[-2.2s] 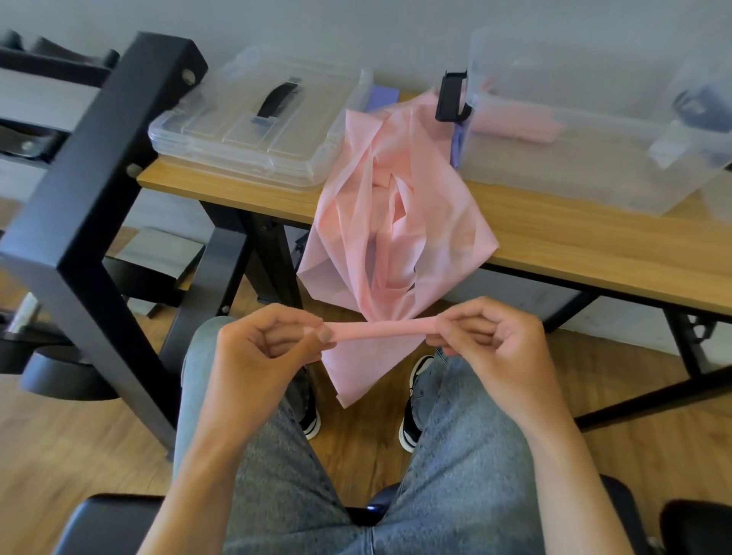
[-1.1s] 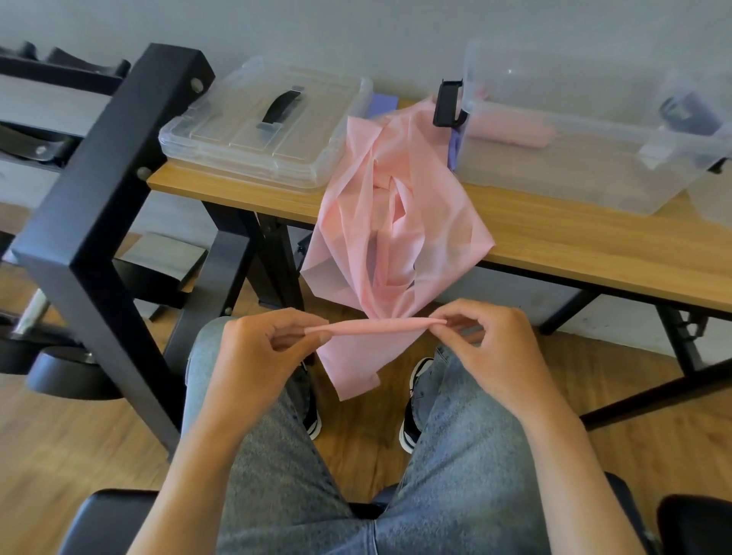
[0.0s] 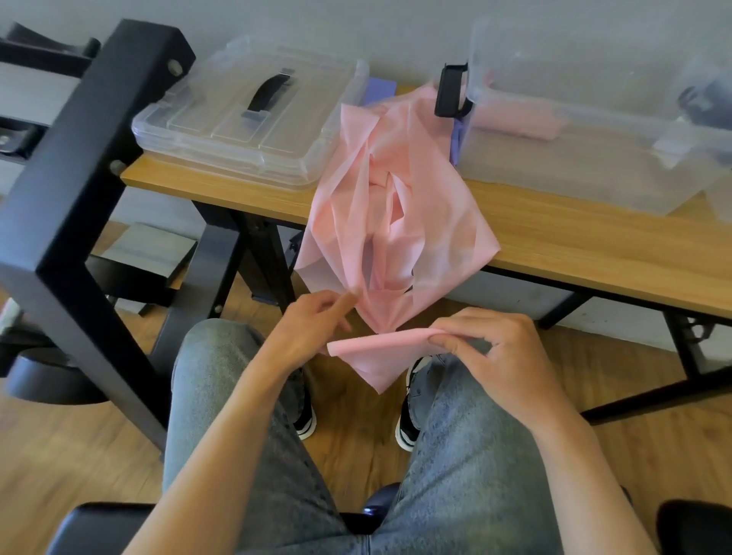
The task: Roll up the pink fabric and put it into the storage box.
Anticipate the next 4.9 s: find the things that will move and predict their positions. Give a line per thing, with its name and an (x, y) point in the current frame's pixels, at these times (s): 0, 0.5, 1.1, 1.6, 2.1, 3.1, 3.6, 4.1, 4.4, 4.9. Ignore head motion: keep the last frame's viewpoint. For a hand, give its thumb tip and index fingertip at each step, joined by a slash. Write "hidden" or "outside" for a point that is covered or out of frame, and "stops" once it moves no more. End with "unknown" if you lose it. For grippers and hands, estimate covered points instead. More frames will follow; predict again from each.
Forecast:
long pink fabric strip: (387, 254) (403, 258) (399, 228) (386, 241) (413, 185) (393, 331) (385, 334) (391, 327) (393, 329) (368, 339)
left hand: (358, 289)/(359, 309) (397, 208)/(395, 203) (419, 120)/(402, 116) (403, 213)/(400, 196) outside unknown
right hand: (438, 336)/(425, 323) (435, 324)/(421, 308) (431, 265)/(413, 255) (426, 270)/(409, 249) (452, 188)/(437, 174) (436, 361)/(432, 361) (379, 424)/(370, 425) (383, 412)/(375, 414) (383, 420)/(375, 422) (371, 425)/(366, 425)

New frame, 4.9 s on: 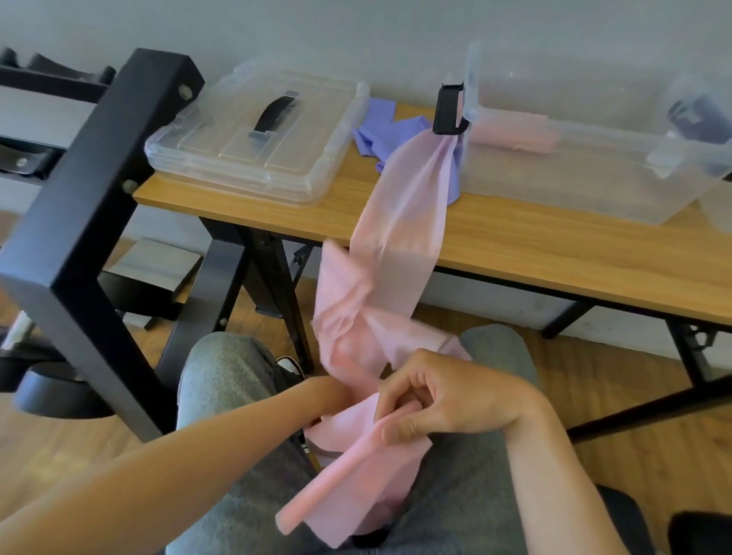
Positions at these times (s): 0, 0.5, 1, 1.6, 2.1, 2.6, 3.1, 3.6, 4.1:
long pink fabric strip: (372, 349) (374, 361) (372, 352) (380, 321) (383, 299) (379, 293) (375, 289) (376, 273) (375, 295)
right hand: (376, 434)/(371, 435) (384, 419)/(381, 420) (397, 352)/(394, 355) (411, 317)/(410, 324) (423, 290)/(438, 306) (439, 288)/(430, 283) (439, 280)/(442, 240) (451, 264)/(448, 254) (439, 297)/(432, 277)

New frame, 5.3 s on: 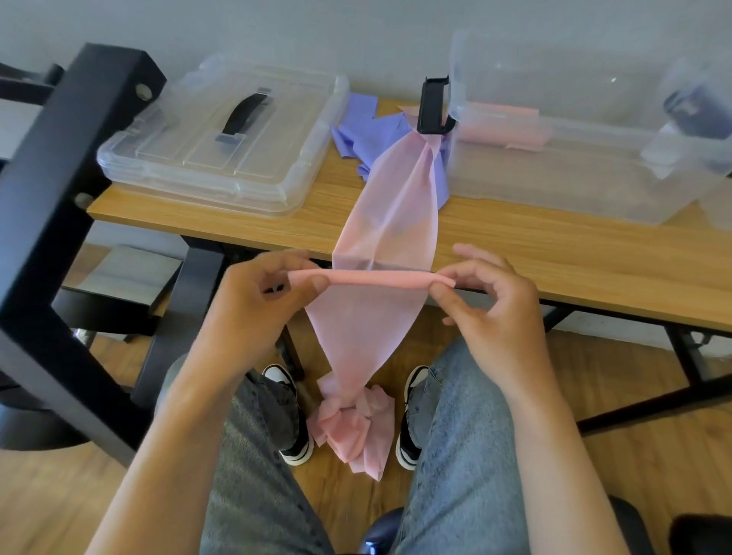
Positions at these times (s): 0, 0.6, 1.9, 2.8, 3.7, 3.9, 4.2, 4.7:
long pink fabric strip: (368, 298) (375, 290) (365, 384) (358, 377) (351, 364) stops
left hand: (322, 281)/(324, 272) (349, 278)/(350, 282) (320, 430)/(318, 427) (312, 339)/(319, 323) (299, 337)/(305, 314) (303, 327)/(307, 315) (304, 320)/(309, 309) (303, 328)/(308, 310)
right hand: (433, 286)/(434, 279) (427, 265)/(423, 253) (402, 413)/(399, 412) (426, 340)/(422, 334) (424, 331)/(411, 323) (430, 325)/(421, 318) (426, 320)/(423, 308) (428, 330)/(416, 321)

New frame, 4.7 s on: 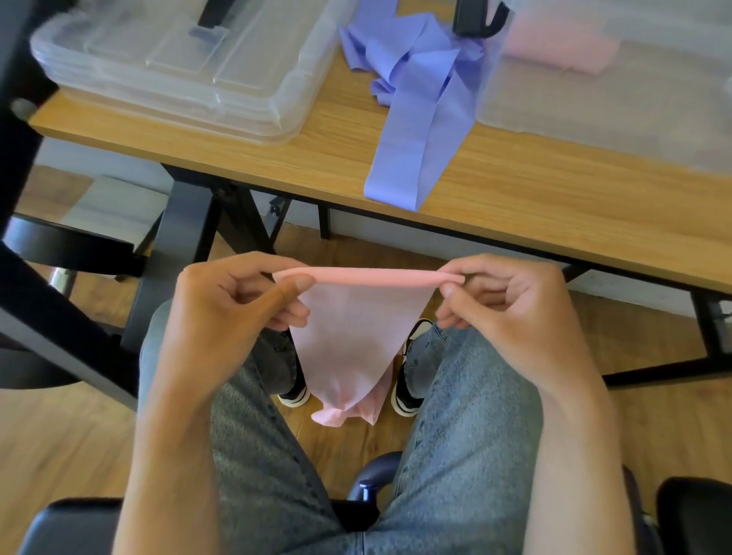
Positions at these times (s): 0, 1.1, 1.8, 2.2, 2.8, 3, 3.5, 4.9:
left hand: (300, 282)/(307, 261) (301, 282)/(300, 253) (295, 277)/(301, 259) (302, 296)/(305, 265) (310, 300)/(311, 270) (307, 302)/(307, 275) (289, 284)/(298, 274) (293, 287)/(297, 258)
right hand: (448, 292)/(435, 280) (441, 280)/(440, 267) (444, 284)/(436, 273) (447, 291)/(434, 264) (433, 301)/(421, 282) (437, 310)/(423, 285) (431, 304)/(426, 290) (439, 290)/(427, 269)

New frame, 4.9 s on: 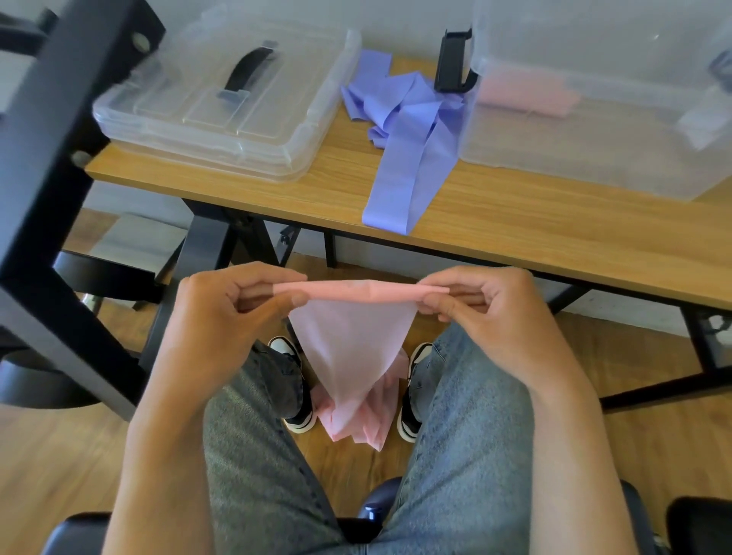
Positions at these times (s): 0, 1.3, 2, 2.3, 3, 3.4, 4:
long pink fabric strip: (355, 341) (408, 241) (360, 303) (351, 315) (350, 316) (352, 321) (355, 327)
left hand: (300, 299)/(304, 275) outside (281, 184)/(266, 110) (289, 235)/(293, 212) (290, 281)/(289, 239) (297, 284)/(298, 261) (301, 297)/(302, 273)
right hand: (427, 301)/(415, 283) outside (483, 195)/(473, 170) (440, 245)/(427, 222) (425, 282)/(422, 247) (429, 290)/(422, 273) (433, 293)/(425, 278)

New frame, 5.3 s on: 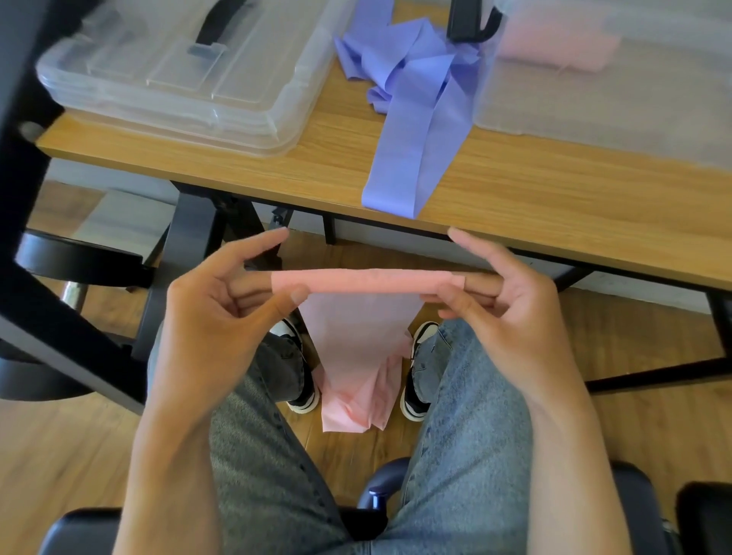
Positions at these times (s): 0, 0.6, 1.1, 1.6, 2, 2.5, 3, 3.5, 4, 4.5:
long pink fabric strip: (361, 330) (367, 333) (369, 332) (375, 332) (381, 331) (381, 339) (367, 329) (370, 334) stops
left hand: (298, 295)/(285, 238) (298, 285)/(301, 270) (304, 298)/(305, 267) (310, 304)/(304, 253) (315, 302)/(315, 274) (319, 332)/(327, 304) (290, 280)/(291, 257) (301, 303)/(302, 271) (305, 313)/(305, 280) (305, 304)/(309, 268)
right hand: (443, 288)/(446, 242) (452, 288)/(445, 269) (450, 292)/(441, 278) (456, 290)/(453, 253) (462, 287)/(457, 266) (466, 289)/(455, 269) (463, 280)/(454, 267) (455, 293)/(448, 280) (462, 281)/(458, 258) (465, 280)/(457, 270)

